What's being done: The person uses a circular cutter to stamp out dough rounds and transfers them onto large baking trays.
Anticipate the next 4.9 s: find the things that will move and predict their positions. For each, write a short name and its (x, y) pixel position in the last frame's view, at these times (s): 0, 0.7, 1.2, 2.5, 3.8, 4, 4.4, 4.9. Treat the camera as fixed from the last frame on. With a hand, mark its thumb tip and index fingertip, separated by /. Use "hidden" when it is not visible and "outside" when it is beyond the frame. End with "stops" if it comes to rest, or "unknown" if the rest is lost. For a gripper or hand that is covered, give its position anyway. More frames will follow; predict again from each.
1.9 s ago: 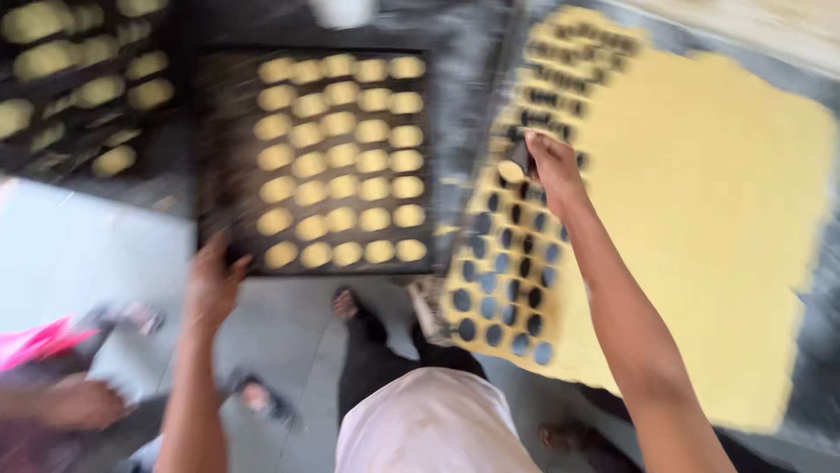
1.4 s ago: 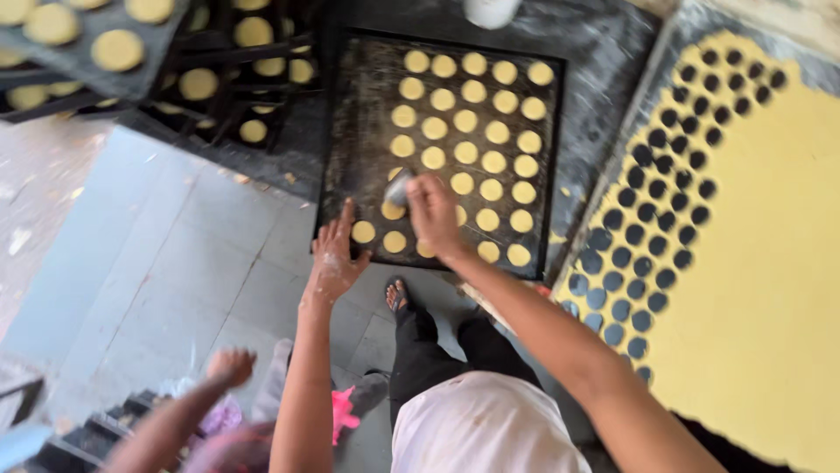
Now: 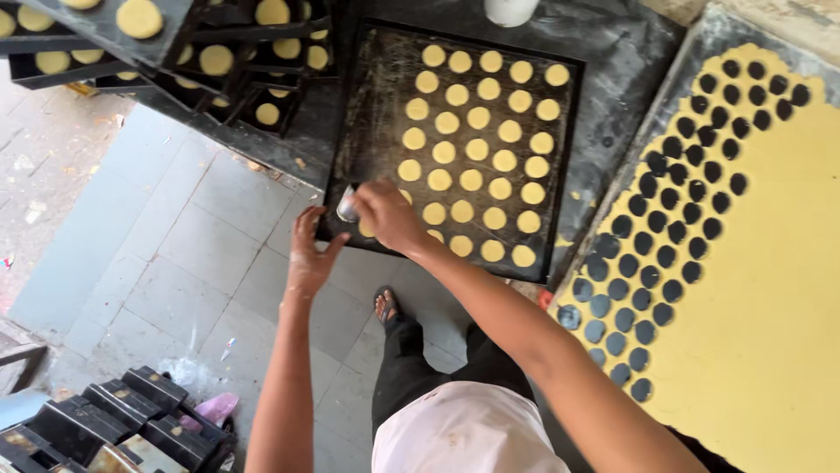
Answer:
round metal dough cutter: (349, 205) (812, 200) (638, 148) (748, 144) outside (785, 144) (547, 150) (523, 155)
yellow dough round: hidden (348, 208) (362, 224) stops
yellow dough round: hidden hidden (636, 160) (389, 198) stops
left hand: (346, 234)/(322, 207) (323, 220)/(300, 190) (296, 233)/(269, 208) unknown
right hand: (358, 190)/(370, 202) (791, 217)/(800, 208) (652, 127)/(645, 157) (763, 142)/(754, 147) (826, 172)/(823, 158) (779, 162)/(777, 147) (555, 127)/(560, 158) (538, 146)/(538, 175)

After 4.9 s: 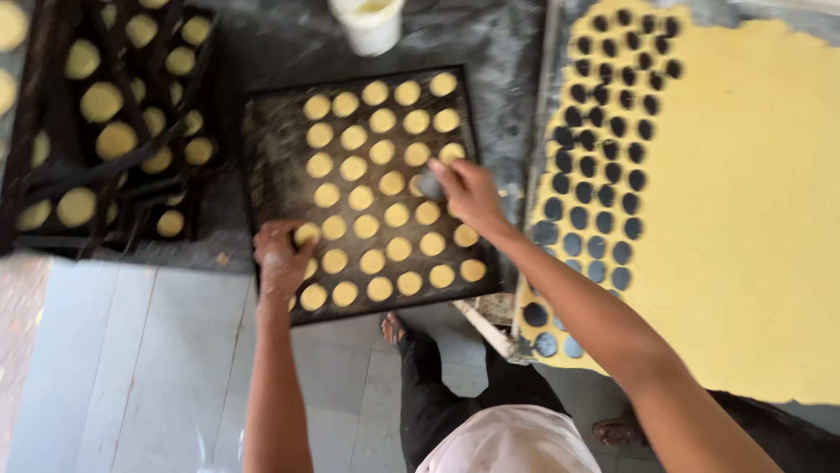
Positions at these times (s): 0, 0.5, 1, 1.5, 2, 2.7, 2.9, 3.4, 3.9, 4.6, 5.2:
round metal dough cutter: (432, 183) (648, 262) (671, 233) (544, 209) (360, 185) (650, 370) (635, 346) (327, 201) (527, 272) (622, 299) (312, 145)
left hand: (313, 242)/(299, 231) (472, 243)/(472, 223) (483, 255)/(479, 240) (266, 274)/(259, 253) (289, 247)/(290, 216) (483, 326)/(481, 300) (427, 325)/(417, 301) (279, 235)/(273, 220) (311, 218)/(304, 206) (267, 244)/(247, 229) (310, 224)/(281, 197)
right hand: (441, 171)/(454, 195) (666, 256)/(651, 275) (670, 257)/(670, 244) (546, 190)/(543, 201) (358, 191)/(367, 200) (649, 389)/(650, 379) (653, 336)/(647, 345) (342, 190)/(344, 206) (539, 273)/(542, 280) (629, 285)/(622, 303) (323, 140)/(325, 158)

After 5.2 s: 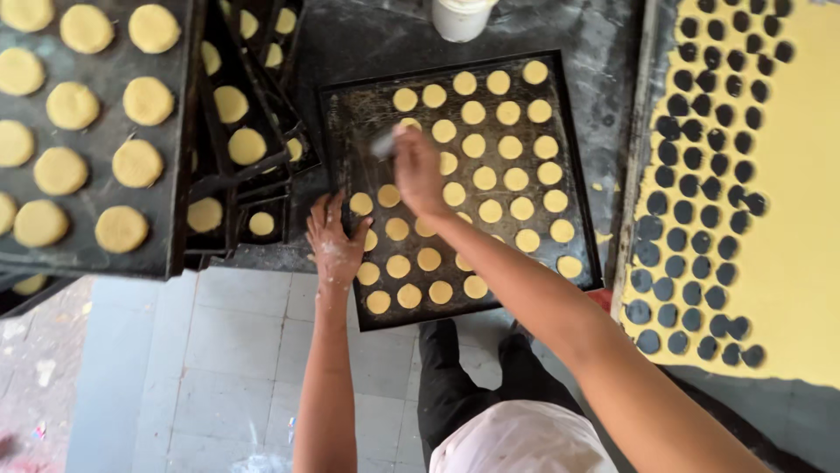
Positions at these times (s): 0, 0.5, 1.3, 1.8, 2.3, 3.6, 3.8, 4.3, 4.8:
round metal dough cutter: (386, 145) (733, 340) (470, 201) (513, 178) (740, 297) (641, 261) (785, 296) (699, 230) (341, 110)
left hand: (368, 222)/(341, 193) (344, 208)/(328, 195) (344, 199)/(341, 189) (359, 169)/(357, 152) (332, 181)/(309, 169) (329, 165)/(311, 143) (321, 168)/(302, 149) (336, 200)/(312, 173) (331, 140)/(316, 108)
right hand: (400, 141)/(396, 157) (726, 354)/(734, 349) (479, 178)/(484, 206) (527, 177)/(526, 189) (737, 320)/(742, 305) (647, 269)/(651, 271) (770, 313)/(780, 308) (714, 213)/(705, 232) (341, 85)/(359, 106)

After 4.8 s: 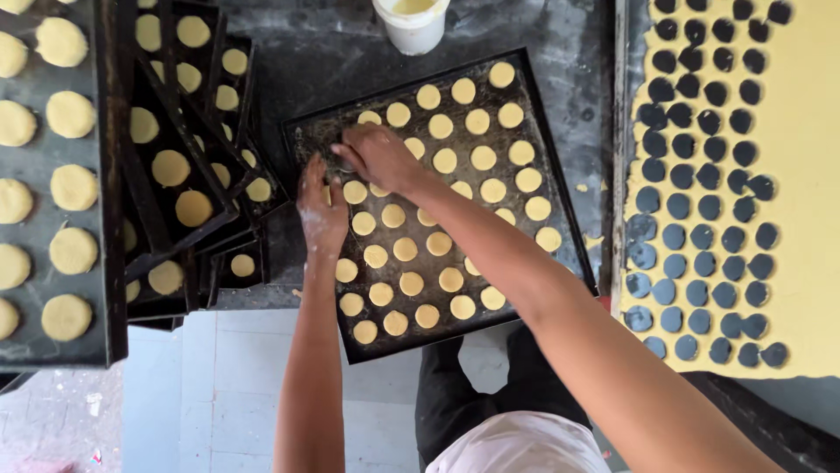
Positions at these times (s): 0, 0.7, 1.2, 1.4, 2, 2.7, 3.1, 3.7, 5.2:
round metal dough cutter: (341, 158) (801, 250) (701, 181) (590, 163) (437, 185) (467, 149) (776, 231) (754, 164) (807, 150)
left hand: (338, 181)/(320, 155) (366, 199)/(332, 166) (355, 250)/(324, 226) (389, 223)/(371, 190) (402, 229)/(380, 203) (373, 173)/(364, 144) (337, 170)/(311, 143) (371, 265)/(328, 225) (360, 217)/(316, 188)
right hand: (337, 135)/(358, 150) (787, 275)/(794, 262) (722, 163)/(717, 170) (589, 129)/(583, 149) (434, 164)/(440, 179) (483, 143)/(494, 163) (776, 244)/(786, 244) (769, 144)/(761, 166) (806, 161)/(799, 150)

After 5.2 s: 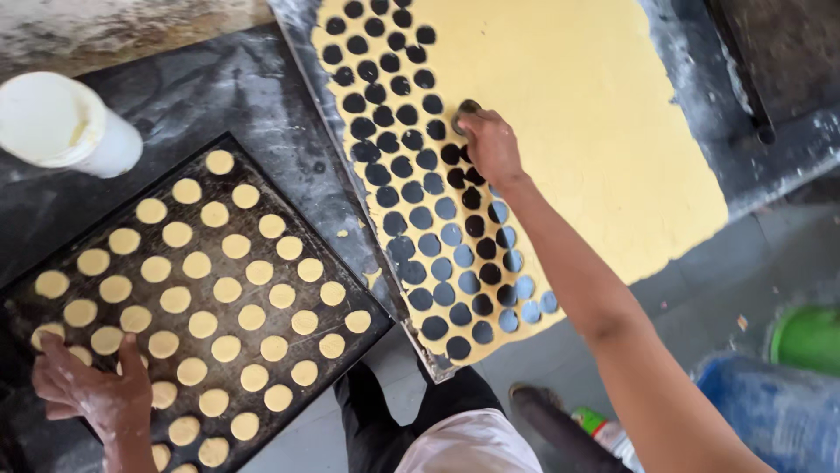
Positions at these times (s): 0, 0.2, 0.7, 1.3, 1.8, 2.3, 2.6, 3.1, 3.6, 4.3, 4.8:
round metal dough cutter: (466, 117) (446, 106) (24, 285) (360, 243) (331, 135) (305, 94) (4, 147) outside (294, 220) (340, 195) (320, 203)
black baking tray: (194, 322) (194, 322) (194, 322) (209, 278) (182, 203) outside outside outside stops
left hand: (132, 344)/(50, 345) (137, 386)/(51, 399) (174, 393)/(117, 406) (188, 386)/(190, 382) (118, 314)/(144, 318) outside outside outside (82, 445)/(27, 448) (54, 351)/(2, 343) (10, 353)/outside
right hand: (470, 125)/(462, 119) (443, 90)/(452, 104) (23, 273)/(58, 270) (356, 228)/(366, 232) (330, 117)/(334, 119) (321, 67)/(313, 65) outside outside (309, 208)/(305, 207) (362, 178)/(352, 186) (335, 181)/(327, 194)

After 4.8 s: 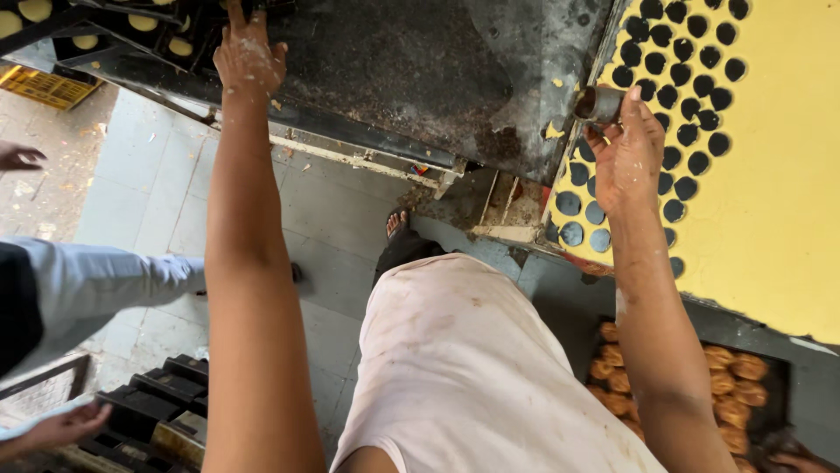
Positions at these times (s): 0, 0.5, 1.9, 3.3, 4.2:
round metal dough cutter: (600, 104) (582, 107) (385, 123) (413, 102) (445, 154)
perforated dough scraps: (650, 151) (650, 151) (650, 151) (650, 151) (651, 169)
left hand: (276, 43)/(254, 1) (266, 15)/outside (331, 133)/(292, 58) (415, 120)/(415, 55) (449, 175)/(449, 113)
right hand: (640, 92)/(613, 101) (619, 96)/(599, 100) (374, 127)/(386, 130) (544, 147)/(549, 128) (537, 227)/(538, 203)

